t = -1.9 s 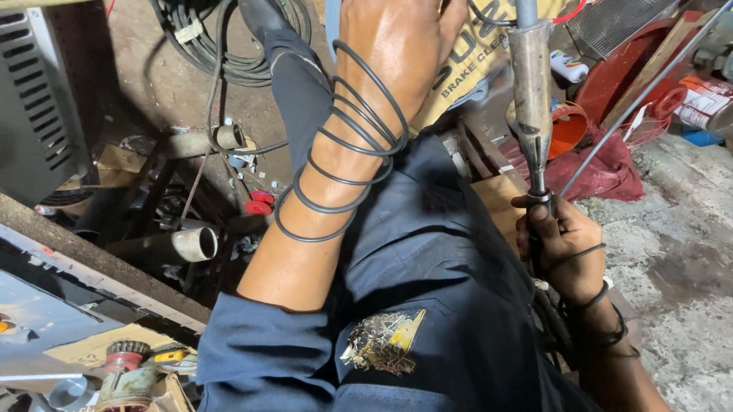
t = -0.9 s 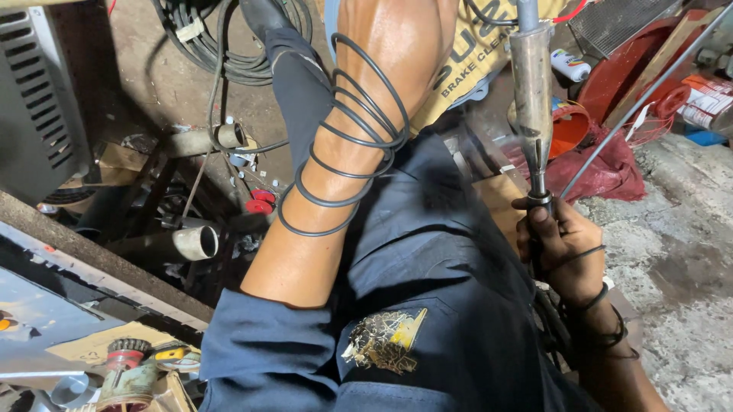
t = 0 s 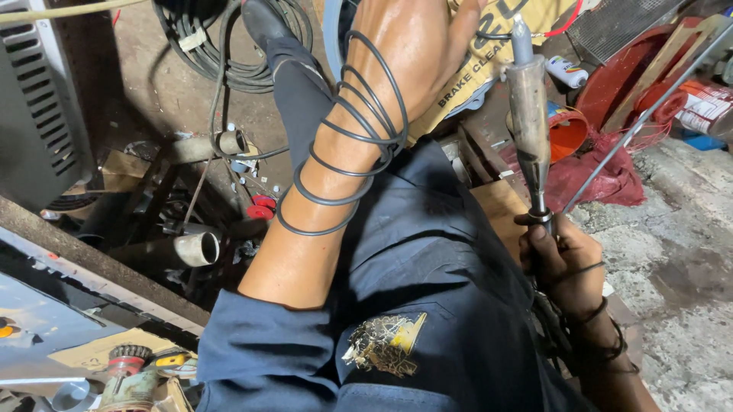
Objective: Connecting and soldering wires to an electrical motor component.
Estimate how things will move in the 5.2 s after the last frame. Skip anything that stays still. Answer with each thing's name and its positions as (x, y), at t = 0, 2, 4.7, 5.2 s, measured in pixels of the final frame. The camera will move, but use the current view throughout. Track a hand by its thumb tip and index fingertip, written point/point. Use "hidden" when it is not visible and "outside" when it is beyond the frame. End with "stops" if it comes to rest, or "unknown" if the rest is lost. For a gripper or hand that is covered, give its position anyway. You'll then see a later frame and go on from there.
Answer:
left hand: (479, 2)/(452, 5) (29, 307)/(44, 288) unknown

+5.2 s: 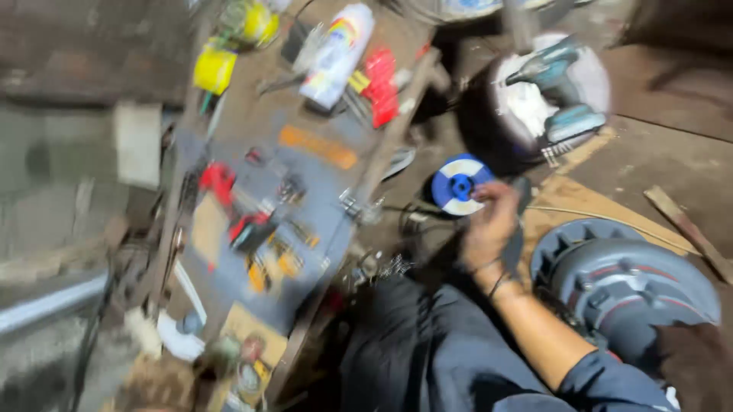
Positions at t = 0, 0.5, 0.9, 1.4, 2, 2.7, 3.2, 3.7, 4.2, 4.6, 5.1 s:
yellow and black long-nose pliers: outside outside (258, 263) (274, 246) (268, 335) outside outside outside outside outside outside
yellow and black cutting pliers: (286, 246) (286, 246) (311, 225) (343, 284) (283, 283) (317, 298) stops
right hand: (477, 217)/(476, 200) (196, 298)/(207, 278) (294, 260)/(291, 232) (317, 307)/(331, 302) (272, 349)/(292, 321) outside outside outside outside outside outside

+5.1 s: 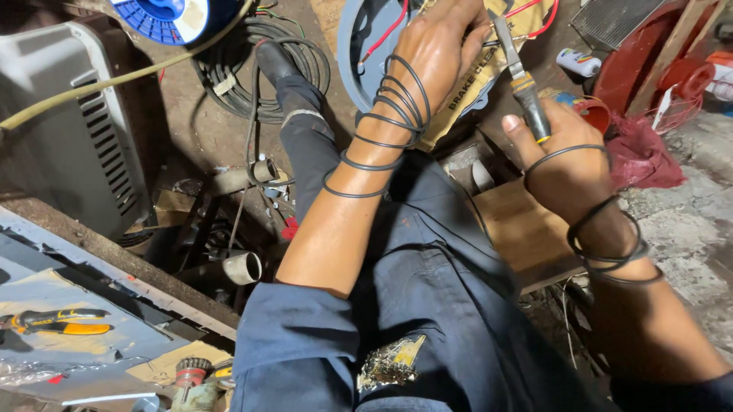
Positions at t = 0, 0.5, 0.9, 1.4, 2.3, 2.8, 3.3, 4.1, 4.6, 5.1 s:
yellow and black long-nose pliers: (525, 88) (516, 86) (525, 76) (610, 43) outside hidden hidden (522, 64) (543, 56) (546, 67)
red lead wire: (522, 8) (515, 11) (509, 14) (501, 17) (531, 16) (516, 9) outside outside (503, 5) (516, 2)
cream sleeved motor wire: hidden hidden hidden (462, 36) (447, 22) (441, 15) (447, 7) hidden hidden (439, 29)
left hand: (481, 29)/(474, 28) (465, 51)/(470, 12) (451, 58)/(466, 24) (453, 37)/(447, 33) (443, 26)/(436, 19) (439, 20)/(433, 13) (440, 20)/(435, 3) (443, 30)/(436, 9) (443, 34)/(448, 15) (457, 31)/(445, 15)
right hand: (513, 125)/(529, 130) (506, 120)/(525, 133) (521, 106)/(557, 120) (621, 53)/(647, 40) outside unknown

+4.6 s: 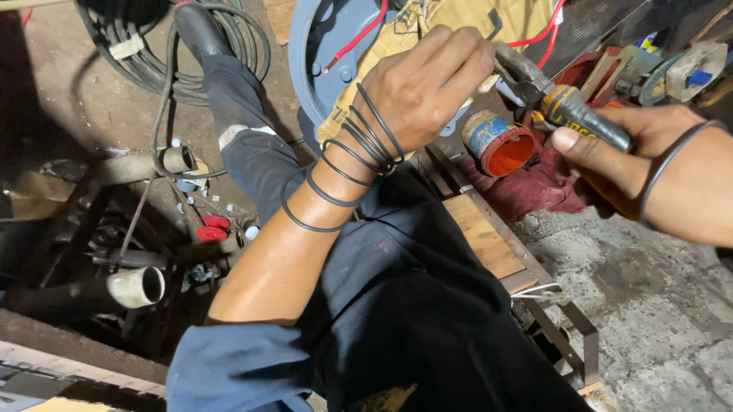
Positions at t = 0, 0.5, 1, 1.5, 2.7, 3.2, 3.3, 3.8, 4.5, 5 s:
yellow and black long-nose pliers: (561, 105) (565, 116) (567, 122) (571, 103) (553, 99) (551, 109) (554, 115) (556, 122) (483, 150) (504, 120)
red lead wire: (531, 40) (550, 37) (553, 35) (544, 43) (586, 10) (571, 19) (569, 23) (562, 41) (596, 23) (598, 32)
cream sleeved motor wire: hidden (471, 55) hidden hidden (563, 15) hidden hidden hidden (536, 38) (554, 46)
left hand: (476, 62)/(491, 43) (491, 62)/(484, 40) (503, 56)/(506, 35) (492, 71)/(518, 47) (549, 24)/(558, 14) (536, 36)/(543, 20) (533, 40)/(544, 17) (516, 66)/(536, 46) (526, 49)/(538, 4) (544, 53)/(552, 27)
right hand: (567, 141)/(576, 173) (551, 152)/(582, 149) (552, 161)/(579, 161) (571, 145)/(586, 162) (524, 134)/(533, 116) (524, 156)/(532, 136) (527, 159)/(538, 148) (537, 171)/(553, 177) (470, 169)/(475, 145) (513, 126)/(535, 105)

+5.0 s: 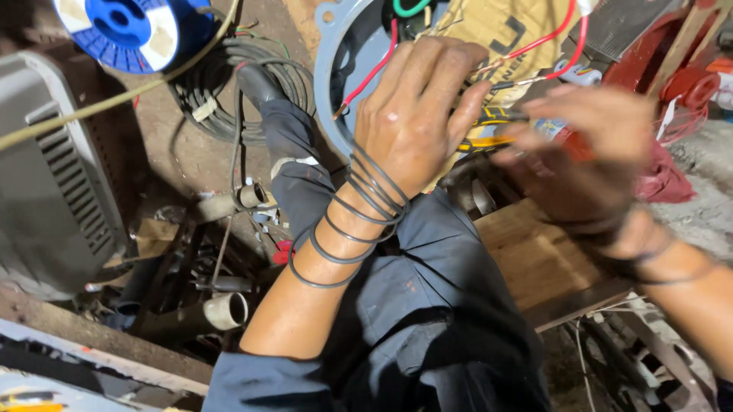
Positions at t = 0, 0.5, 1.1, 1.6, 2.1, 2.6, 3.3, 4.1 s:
red lead wire: (541, 40) (525, 54) (509, 68) (520, 68) (528, 57) hidden hidden (520, 65)
cream sleeved motor wire: (487, 68) (464, 84) (475, 82) (465, 80) (456, 78) (446, 90) (464, 85) (470, 87)
left hand: (484, 74)/(479, 49) (466, 84)/(455, 68) (460, 89)/(461, 77) (468, 94)/(472, 69) (450, 99)/(440, 51) (452, 104)/(437, 60) (468, 90)/(458, 73) (472, 87)/(466, 77)
right hand: (484, 143)/(505, 119) (497, 80)/(491, 67) (503, 69)/(503, 43) (501, 68)/(512, 60) (505, 57)/(516, 52) (498, 80)/(493, 52) (500, 71)/(500, 63) outside/(635, 14)

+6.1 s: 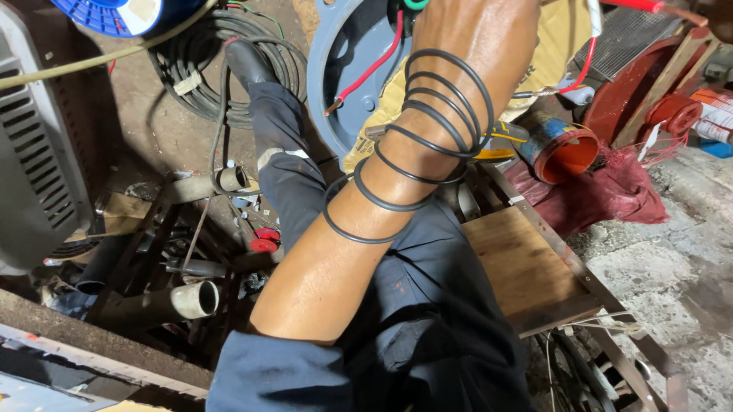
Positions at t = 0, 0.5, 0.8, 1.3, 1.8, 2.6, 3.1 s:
red lead wire: hidden (589, 7) (569, 10) hidden hidden hidden hidden
cream sleeved motor wire: hidden (550, 24) (524, 32) (528, 66) (524, 59) (529, 60) (530, 73)
left hand: (520, 3)/outside (542, 63)/outside (536, 53)/(531, 10) (538, 80)/(525, 62) (539, 60)/(532, 56) (546, 62)/(536, 54) (538, 82)/(539, 49)

